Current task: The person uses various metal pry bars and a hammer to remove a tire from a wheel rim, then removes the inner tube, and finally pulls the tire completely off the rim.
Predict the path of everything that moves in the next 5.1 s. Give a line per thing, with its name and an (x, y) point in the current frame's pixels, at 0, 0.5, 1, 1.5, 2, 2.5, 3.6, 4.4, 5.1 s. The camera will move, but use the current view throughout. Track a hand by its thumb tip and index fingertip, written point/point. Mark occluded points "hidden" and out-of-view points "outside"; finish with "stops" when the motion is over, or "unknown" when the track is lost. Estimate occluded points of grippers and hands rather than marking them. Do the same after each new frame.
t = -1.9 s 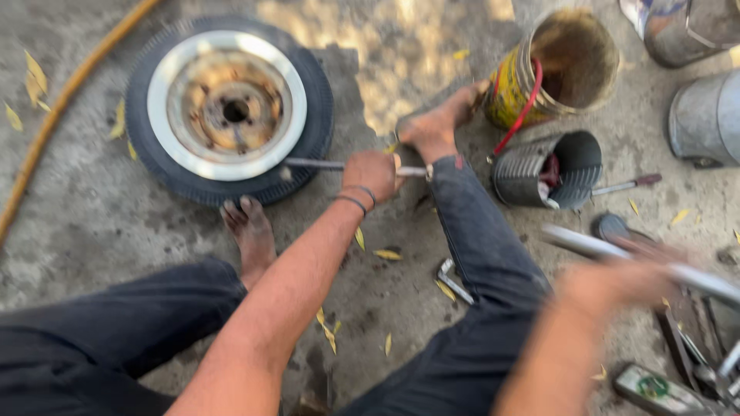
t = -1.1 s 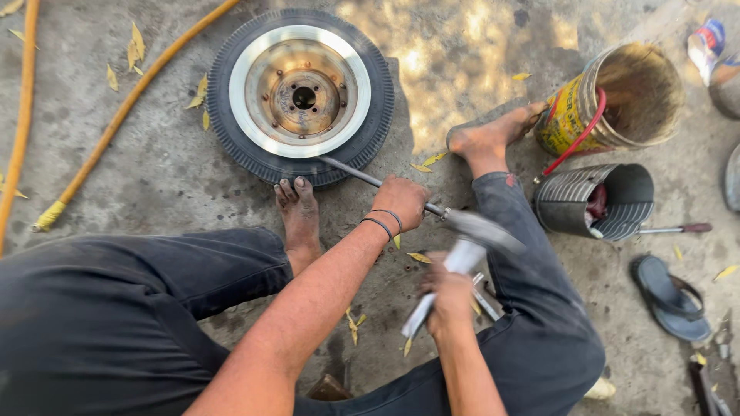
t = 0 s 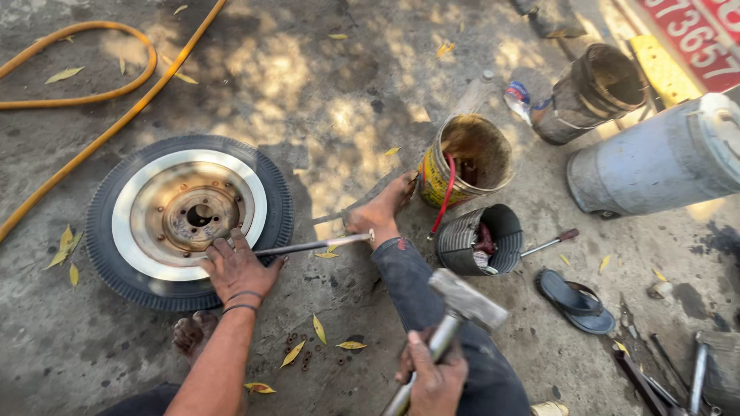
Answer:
small tire on rusty steel rim: (192, 221) (186, 216) (186, 216) (186, 216) (173, 221) (159, 232) (159, 232) (161, 234) (172, 236)
steel pry bar: (314, 245) (307, 261) (285, 286) (271, 289) (272, 293) (296, 230) (286, 287) (286, 284) (314, 267)
steel-handled hammer: (439, 341) (601, 331) (558, 351) (372, 359) (377, 362) (513, 354) (471, 340) (391, 354) (474, 319)
white sidewall ring: (190, 215) (185, 209) (185, 209) (185, 209) (170, 215) (157, 226) (157, 226) (157, 227) (170, 229)
left hand: (281, 262)/(234, 228) (345, 268)/(335, 268) (321, 300)/(318, 299) (284, 297)/(289, 275) (230, 302)/(196, 242) (307, 233)/(302, 209) (316, 300)/(313, 297) (240, 299)/(201, 249) (340, 273)/(336, 272)
right hand: (421, 336)/(426, 342) (580, 299)/(579, 310) (576, 312)/(564, 330) (359, 342)/(366, 351) (366, 343)/(371, 350) (503, 336)/(505, 335) (440, 323)/(433, 334) (380, 338)/(387, 348) (435, 307)/(441, 317)

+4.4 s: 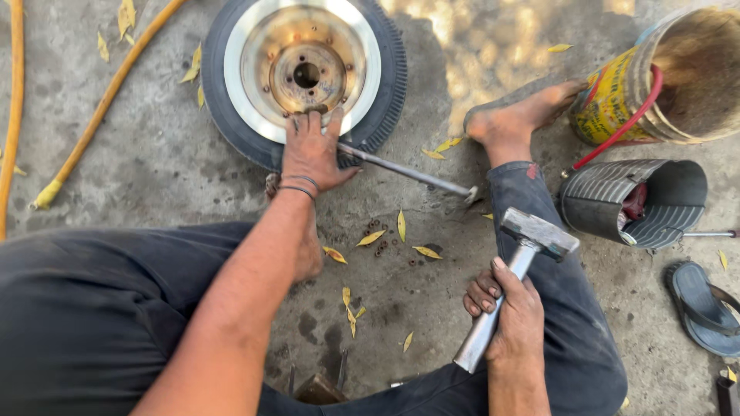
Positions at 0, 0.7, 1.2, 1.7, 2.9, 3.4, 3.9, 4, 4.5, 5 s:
small tire on rusty steel rim: (304, 75) (317, 79) (317, 79) (317, 79) (317, 79) (317, 79) (317, 79) (317, 79) (315, 79) (332, 82)
steel pry bar: (407, 171) (441, 162) (413, 179) (394, 183) (431, 167) (411, 175) (392, 177) (393, 177) (407, 183) (441, 168)
steel-handled hammer: (509, 283) (642, 291) outside (496, 277) outside (692, 336) (469, 283) (488, 275) (506, 281) (610, 295)
white sidewall ring: (302, 67) (317, 71) (317, 71) (317, 71) (317, 71) (317, 71) (317, 71) (317, 71) (313, 71) (332, 73)
left hand: (359, 171)/(335, 105) (468, 178)/(463, 176) (442, 202)/(442, 199) (392, 183)/(405, 162) (469, 184)/(460, 181) (440, 192)/(440, 191) (418, 198)/(423, 194) (394, 183)/(404, 166) (366, 181)/(341, 119) (462, 196)/(458, 175)
right hand: (502, 263)/(505, 276) (590, 256)/(589, 269) outside (482, 267)/(486, 278) (640, 262)/(637, 273) (701, 306)/(691, 321) (450, 261)/(460, 271) (471, 260)/(480, 269) (491, 264)/(498, 274) (570, 275)/(574, 292)

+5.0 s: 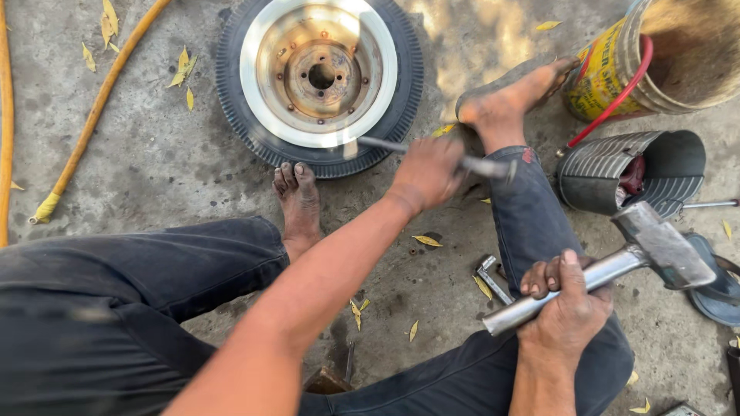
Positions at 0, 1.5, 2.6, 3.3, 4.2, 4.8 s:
small tire on rusty steel rim: (319, 77) (319, 77) (320, 73) (319, 77) (326, 95) (324, 89)
steel pry bar: (435, 156) (374, 190) (449, 190) (415, 218) stops
steel-handled hammer: (607, 272) (443, 250) (430, 259) stops
white sidewall ring: (319, 69) (319, 69) (319, 65) (319, 69) (325, 86) (322, 77)
left hand: (457, 182)/(452, 162) (393, 218)/(393, 218) (323, 140)/(321, 149) (317, 120)/(314, 135) (317, 143)/(319, 159) (297, 115)/(306, 135)
right hand: (567, 255)/(571, 272) (425, 256)/(433, 248) (447, 219)/(453, 225) (381, 155)/(382, 157) (366, 146)/(370, 158) (371, 123)/(372, 133)

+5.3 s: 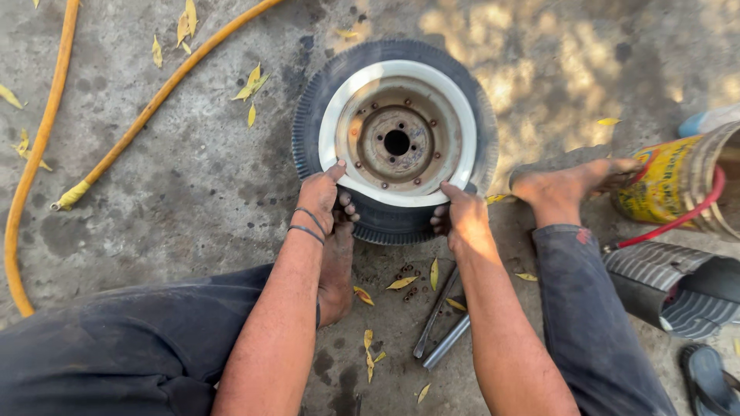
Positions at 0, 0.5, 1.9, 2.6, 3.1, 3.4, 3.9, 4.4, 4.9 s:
white sidewall ring: (398, 133) (400, 130) (691, 174) outside (727, 223) stops
left hand: (343, 161)/(348, 180) (348, 131)/(347, 150) (405, 160)/(397, 160) (409, 224)/(393, 183) (399, 243)/(401, 182) (394, 237)/(401, 180) (400, 197)/(388, 170) (401, 245)/(400, 178) (398, 242)/(405, 180)
right hand: (447, 180)/(442, 190) (457, 157)/(443, 169) (704, 257)/(705, 239) outside (646, 228)/(635, 223) (621, 235)/(611, 233) (619, 241)/(610, 241) (450, 256)/(456, 246) (462, 221)/(437, 224)

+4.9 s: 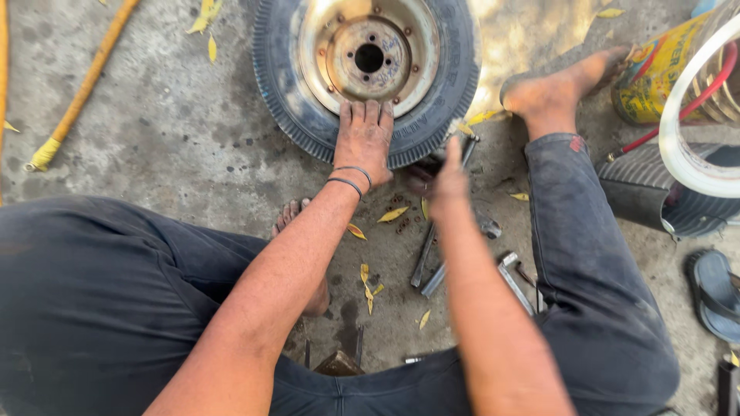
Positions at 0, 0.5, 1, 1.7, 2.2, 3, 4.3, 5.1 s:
small tire on rusty steel rim: (367, 60) (417, 86) (271, 54) (329, 43) (306, 25) stops
steel pry bar: (435, 222) (435, 222) (435, 222) (435, 222) (445, 206) (445, 136) (377, 130) (341, 156)
steel-handled hammer: (439, 275) (439, 275) (439, 275) (439, 275) (439, 275) (439, 275) (485, 234) (453, 252)
left hand: (384, 170)/(384, 101) (438, 67)/(414, 1) (87, 21)/(124, 8) (230, 98)/(260, 80) (306, 90)/(263, 127) (498, 139)/(467, 127) (437, 89)/(419, 121) (385, 108)/(382, 126)
right hand: (449, 141)/(425, 151) (553, 87)/(518, 50) (453, 90)/(447, 82) (489, 150)/(487, 157) (445, 193)/(461, 190) (490, 175)/(492, 176) (476, 219)/(483, 226) (399, 253)/(418, 250)

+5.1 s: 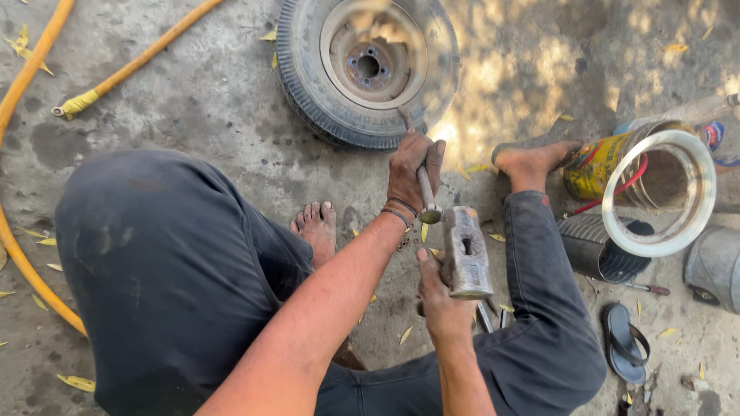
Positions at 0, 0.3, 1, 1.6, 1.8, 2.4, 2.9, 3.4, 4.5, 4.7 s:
steel pry bar: (419, 165) (419, 160) (417, 168) (444, 165) (446, 159) (453, 162) (462, 165) (466, 160) (459, 153) (456, 152)
steel-handled hammer: (462, 263) (528, 357) (450, 235) (468, 271) (538, 343) (547, 292) (502, 269) hidden hidden (660, 313)
left hand: (440, 141)/(428, 155) (441, 135)/(428, 154) (439, 144)/(430, 156) (457, 146)/(443, 158) (457, 138)/(443, 150) (462, 152)/(447, 159) (465, 168)/(454, 164) (467, 169)/(463, 169) (469, 159)/(465, 162) (462, 162)/(456, 164)
right hand: (422, 257)/(436, 257) (484, 304)/(485, 299) (424, 237)/(429, 246) (441, 257)/(455, 253) (511, 294)/(508, 302) (512, 265)/(514, 281) (477, 249)/(479, 264) (559, 128)/(558, 143) (539, 135)/(542, 152) (539, 154)/(543, 174)

